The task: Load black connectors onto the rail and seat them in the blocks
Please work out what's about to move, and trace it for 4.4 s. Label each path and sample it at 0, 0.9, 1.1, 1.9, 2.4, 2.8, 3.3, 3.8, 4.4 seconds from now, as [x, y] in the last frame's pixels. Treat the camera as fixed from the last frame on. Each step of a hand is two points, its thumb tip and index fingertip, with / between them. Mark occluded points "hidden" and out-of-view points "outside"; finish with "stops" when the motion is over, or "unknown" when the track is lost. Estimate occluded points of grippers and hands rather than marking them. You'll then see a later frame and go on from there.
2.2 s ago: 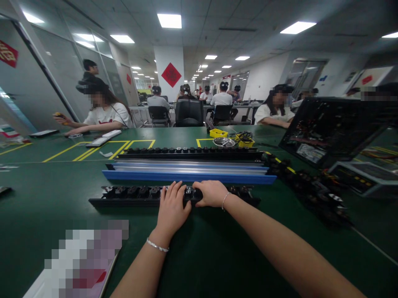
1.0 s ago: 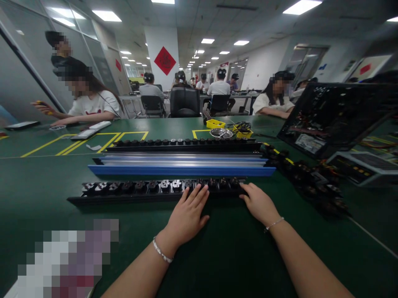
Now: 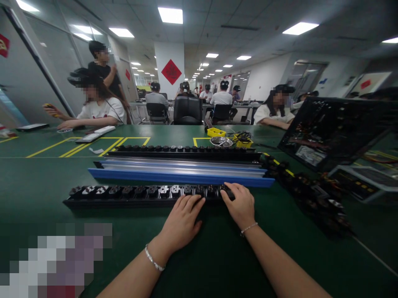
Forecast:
black connector: [225, 191] [229, 192] [230, 192] [235, 192] [239, 192] [241, 192] [243, 191] [248, 190] [287, 192]
right hand: [224, 191]/[226, 184] [226, 192]/[226, 185] [227, 192]/[228, 185] [230, 193]/[231, 185] [235, 193]/[236, 185] [237, 192]/[238, 185] [239, 192]/[241, 186] [243, 192]/[245, 186] [282, 192]/[288, 190]

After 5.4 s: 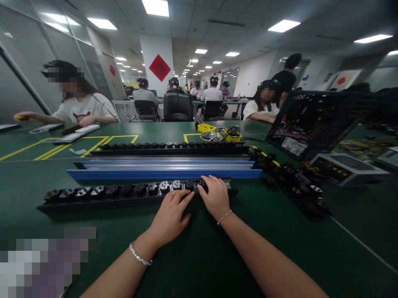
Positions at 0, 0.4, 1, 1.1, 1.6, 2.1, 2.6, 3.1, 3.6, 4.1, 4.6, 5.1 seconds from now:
black connector: [201, 185] [203, 184] [206, 184] [206, 184] [209, 183] [214, 183] [215, 183] [216, 183] [218, 183] [219, 183] [220, 183] [224, 183]
right hand: [200, 185]/[201, 177] [201, 185]/[202, 177] [204, 185]/[206, 176] [204, 185]/[207, 176] [207, 184]/[210, 176] [212, 183]/[214, 175] [213, 184]/[214, 175] [214, 183]/[216, 175] [216, 183]/[217, 175] [216, 183]/[217, 175] [216, 184]/[221, 178] [220, 184]/[224, 183]

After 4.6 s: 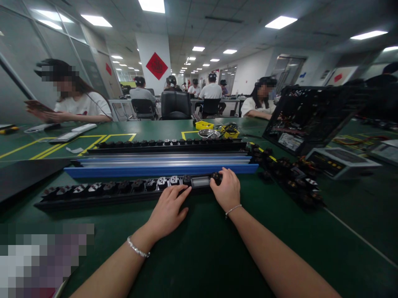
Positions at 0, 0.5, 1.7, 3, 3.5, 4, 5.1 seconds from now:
black connector: [217, 178] [221, 178] [226, 178] [229, 177] [232, 177] [234, 176] [246, 175]
right hand: [214, 179]/[218, 173] [217, 179]/[221, 178] [221, 178]/[226, 174] [225, 178]/[230, 173] [228, 177]/[233, 173] [230, 177]/[235, 173] [242, 176]/[248, 171]

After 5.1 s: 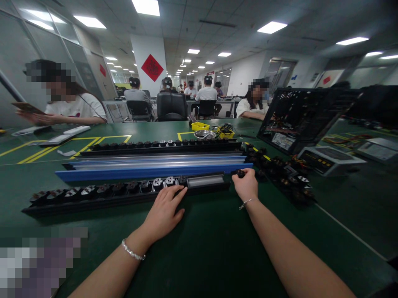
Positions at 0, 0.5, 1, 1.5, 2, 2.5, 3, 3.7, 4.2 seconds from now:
black connector: [241, 174] [253, 174] [263, 174] hidden hidden hidden hidden hidden hidden
black connector: [183, 180] [183, 180] [183, 180] [183, 180] [185, 181] [186, 181] [187, 181] [191, 180] [192, 180]
left hand: [181, 208]/[188, 189] [181, 208]/[188, 189] [181, 208]/[188, 189] [178, 203]/[186, 190] stops
right hand: [237, 175]/[243, 171] [261, 183]/[270, 179] [261, 175]/[265, 172] [203, 180]/[198, 175] [179, 182]/[183, 174] [181, 182]/[184, 173] [183, 181]/[186, 173] [186, 181]/[189, 176] [188, 180]/[191, 175]

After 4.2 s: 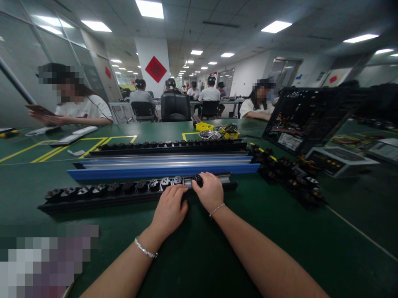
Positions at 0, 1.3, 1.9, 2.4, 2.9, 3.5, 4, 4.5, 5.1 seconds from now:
black connector: [199, 180] [203, 180] [204, 179] [205, 179] [206, 179] [206, 179] [208, 179] [210, 178] [213, 178]
right hand: [195, 180]/[198, 175] [200, 179]/[202, 174] [201, 179]/[203, 175] [202, 179]/[204, 175] [203, 179]/[205, 176] [204, 179]/[205, 176] [206, 179]/[207, 175] [208, 179]/[209, 177] [209, 179]/[211, 176]

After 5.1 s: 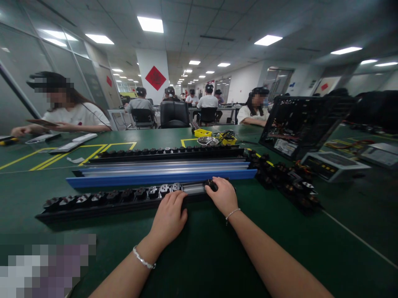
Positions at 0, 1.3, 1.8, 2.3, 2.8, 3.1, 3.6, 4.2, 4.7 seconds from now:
black connector: [212, 185] [215, 185] [216, 184] [217, 184] [219, 185] [220, 185] [221, 184] stops
right hand: [208, 186]/[210, 182] [212, 184]/[214, 180] [212, 184]/[215, 180] [213, 184]/[215, 181] [216, 184]/[218, 180] [217, 184]/[218, 180] [218, 183]/[219, 180] [220, 183]/[222, 179] [221, 183]/[223, 179]

